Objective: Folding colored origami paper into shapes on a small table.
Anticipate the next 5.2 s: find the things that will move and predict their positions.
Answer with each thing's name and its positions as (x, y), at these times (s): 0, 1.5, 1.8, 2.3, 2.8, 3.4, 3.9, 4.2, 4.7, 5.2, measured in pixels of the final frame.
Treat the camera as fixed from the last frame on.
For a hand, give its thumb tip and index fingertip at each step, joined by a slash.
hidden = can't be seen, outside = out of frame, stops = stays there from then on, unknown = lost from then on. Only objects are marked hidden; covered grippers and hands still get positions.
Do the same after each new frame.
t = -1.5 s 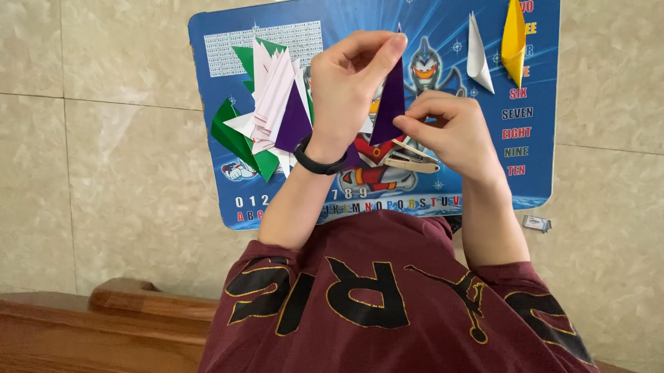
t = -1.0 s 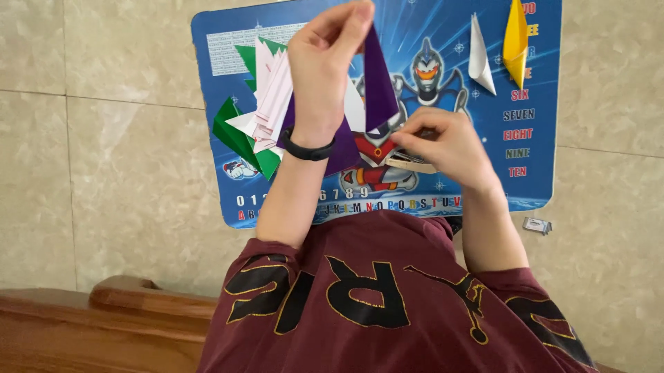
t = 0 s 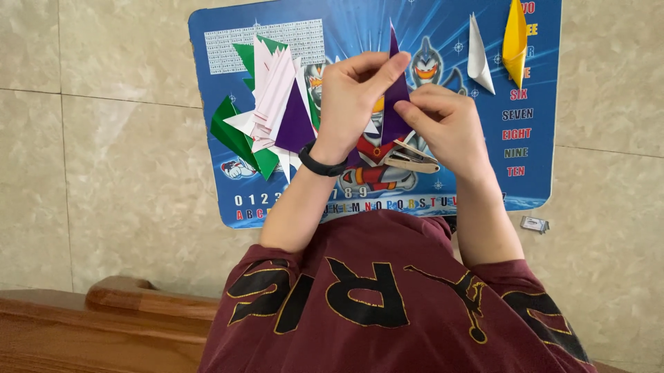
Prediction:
purple origami paper: (395, 93) (388, 92) (385, 92) (394, 92) (380, 72) (419, 75) (403, 86) (403, 85) (414, 100) (399, 96)
left hand: (402, 62)/(404, 74) (377, 50)/(381, 36) (361, 41)/(365, 30) (378, 77)/(407, 69) (362, 69)/(361, 51) (410, 102)/(397, 71) (399, 87)/(393, 87) (402, 86)/(394, 92) (414, 100)/(403, 71) (384, 85)/(390, 57)
right hand: (400, 107)/(400, 111) (404, 112)/(408, 115) (408, 119)/(411, 124) (414, 120)/(408, 119) (416, 124)/(407, 116) (416, 90)/(447, 52) (433, 78)/(451, 53) (412, 86)/(422, 65) (419, 88)/(416, 84) (408, 84)/(413, 73)

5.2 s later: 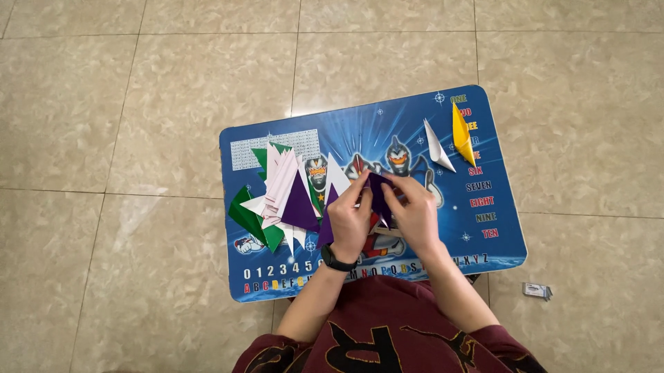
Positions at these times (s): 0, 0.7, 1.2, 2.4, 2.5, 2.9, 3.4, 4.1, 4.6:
purple origami paper: (379, 193) (379, 189) (376, 192) (382, 191) (384, 191) (401, 181) (405, 182) (416, 184) (418, 191)
left hand: (367, 186)/(368, 168) (377, 188)/(383, 177) (370, 188)/(373, 189) (373, 194)/(373, 189) (373, 194)/(373, 189) (388, 203)/(386, 197) (378, 197)/(375, 186) (391, 209)/(386, 195) (377, 197)/(376, 190)
right hand: (384, 185)/(386, 178) (385, 191)/(380, 191) (384, 195)/(381, 199) (384, 200)/(390, 189) (388, 202)/(392, 192) (400, 192)/(400, 195) (394, 199)/(395, 201) (392, 200)/(398, 204) (396, 197)/(399, 203)

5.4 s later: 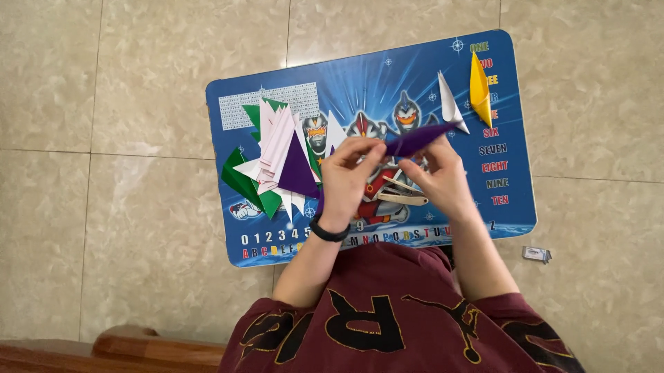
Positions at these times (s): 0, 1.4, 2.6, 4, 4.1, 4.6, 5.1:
purple origami paper: (415, 140) (416, 150) (420, 149) (419, 145) (420, 145) (421, 159) (418, 145)
cream stapler: (402, 193) (409, 173) (410, 175) (392, 192) stops
left hand: (381, 151)/(381, 142) (380, 154)/(381, 147) (384, 161)/(397, 148) (384, 165)/(385, 156) stops
right hand: (393, 163)/(402, 159) (397, 194)/(401, 162) (397, 192)/(402, 166) (395, 166)/(401, 188) (396, 167)/(398, 182) (389, 170)/(397, 198) (395, 162)/(398, 176)

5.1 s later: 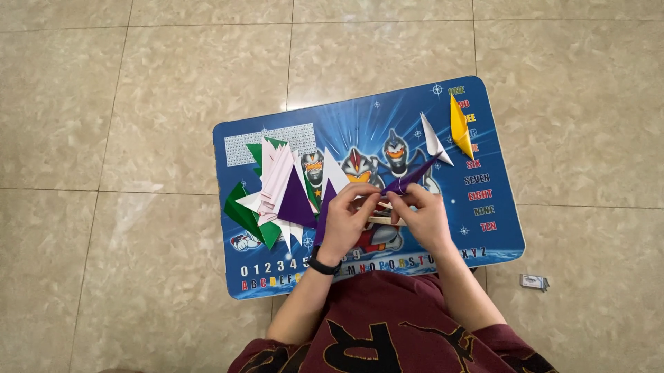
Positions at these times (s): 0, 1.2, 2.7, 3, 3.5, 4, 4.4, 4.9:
purple origami paper: (409, 179) (360, 191) (369, 177) (367, 190) (368, 194) (360, 187) (359, 187) (362, 194)
left hand: (378, 197)/(379, 190) (351, 173)/(357, 172) (384, 211)/(383, 194) (386, 205)/(384, 216) (382, 205)/(382, 219) (372, 199)/(378, 200) (368, 199)/(373, 199) (379, 209)/(387, 211)
right hand: (389, 195)/(392, 208) (376, 210)/(376, 182) (384, 205)/(385, 190) (389, 204)/(384, 192) (396, 200)/(397, 195) (396, 202)/(394, 202) (398, 202)/(394, 200) (391, 203)/(389, 199)

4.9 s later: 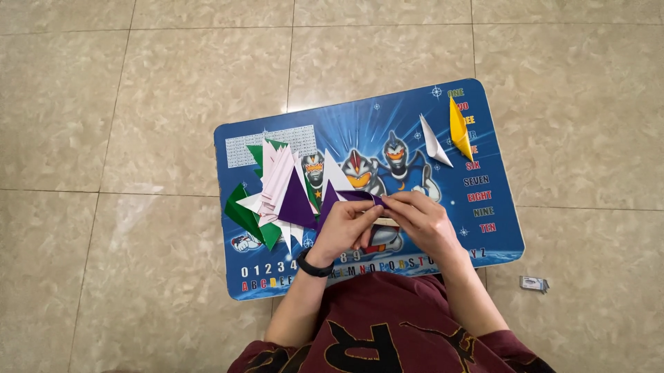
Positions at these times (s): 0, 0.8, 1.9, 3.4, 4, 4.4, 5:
purple origami paper: (360, 196) (353, 191) (378, 178) (445, 130) stops
left hand: (377, 210)/(385, 212) (355, 199)/(364, 196) (373, 193)/(381, 197) (306, 202)/(310, 229) (349, 225)/(347, 211) (359, 217)/(356, 201) (351, 216)/(352, 210)
right hand: (389, 204)/(386, 200) (395, 206)/(390, 201) (398, 203)/(402, 196) (438, 184)/(438, 212) (421, 185)/(419, 210) (435, 176)/(436, 194) (426, 183)/(423, 205)

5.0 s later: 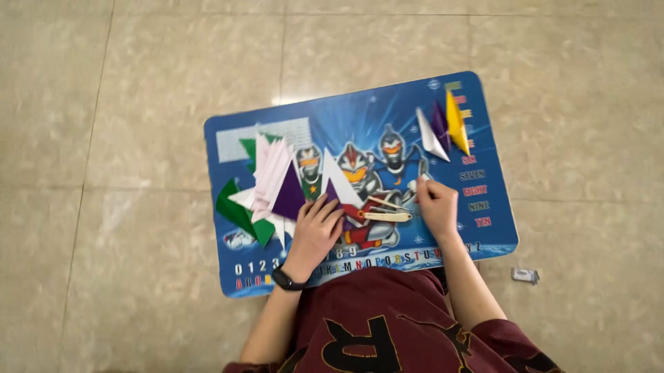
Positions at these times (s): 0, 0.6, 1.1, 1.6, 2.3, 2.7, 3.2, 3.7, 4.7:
purple and white paper triangle: (332, 193) (336, 212) (321, 218) (312, 204) (316, 200) (305, 197) (316, 213) (302, 220) (334, 180)
purple and white paper triangle: (289, 196) (289, 196) (288, 217) (279, 210) stops
left hand: (344, 215)/(345, 209) (350, 235)/(342, 212) (346, 235)/(325, 200) (340, 231)/(330, 208) (341, 230)/(337, 223) (320, 222)/(322, 219) (330, 221)/(327, 210) (331, 211)/(336, 218) (362, 206)/(365, 192)
right hand: (418, 180)/(416, 202) (345, 208)/(344, 201) (346, 217)/(344, 208) (405, 241)/(397, 232) (365, 197)/(357, 189) (359, 213)/(345, 200) (359, 196)/(352, 191) (359, 203)/(361, 198) (385, 197)/(386, 193)

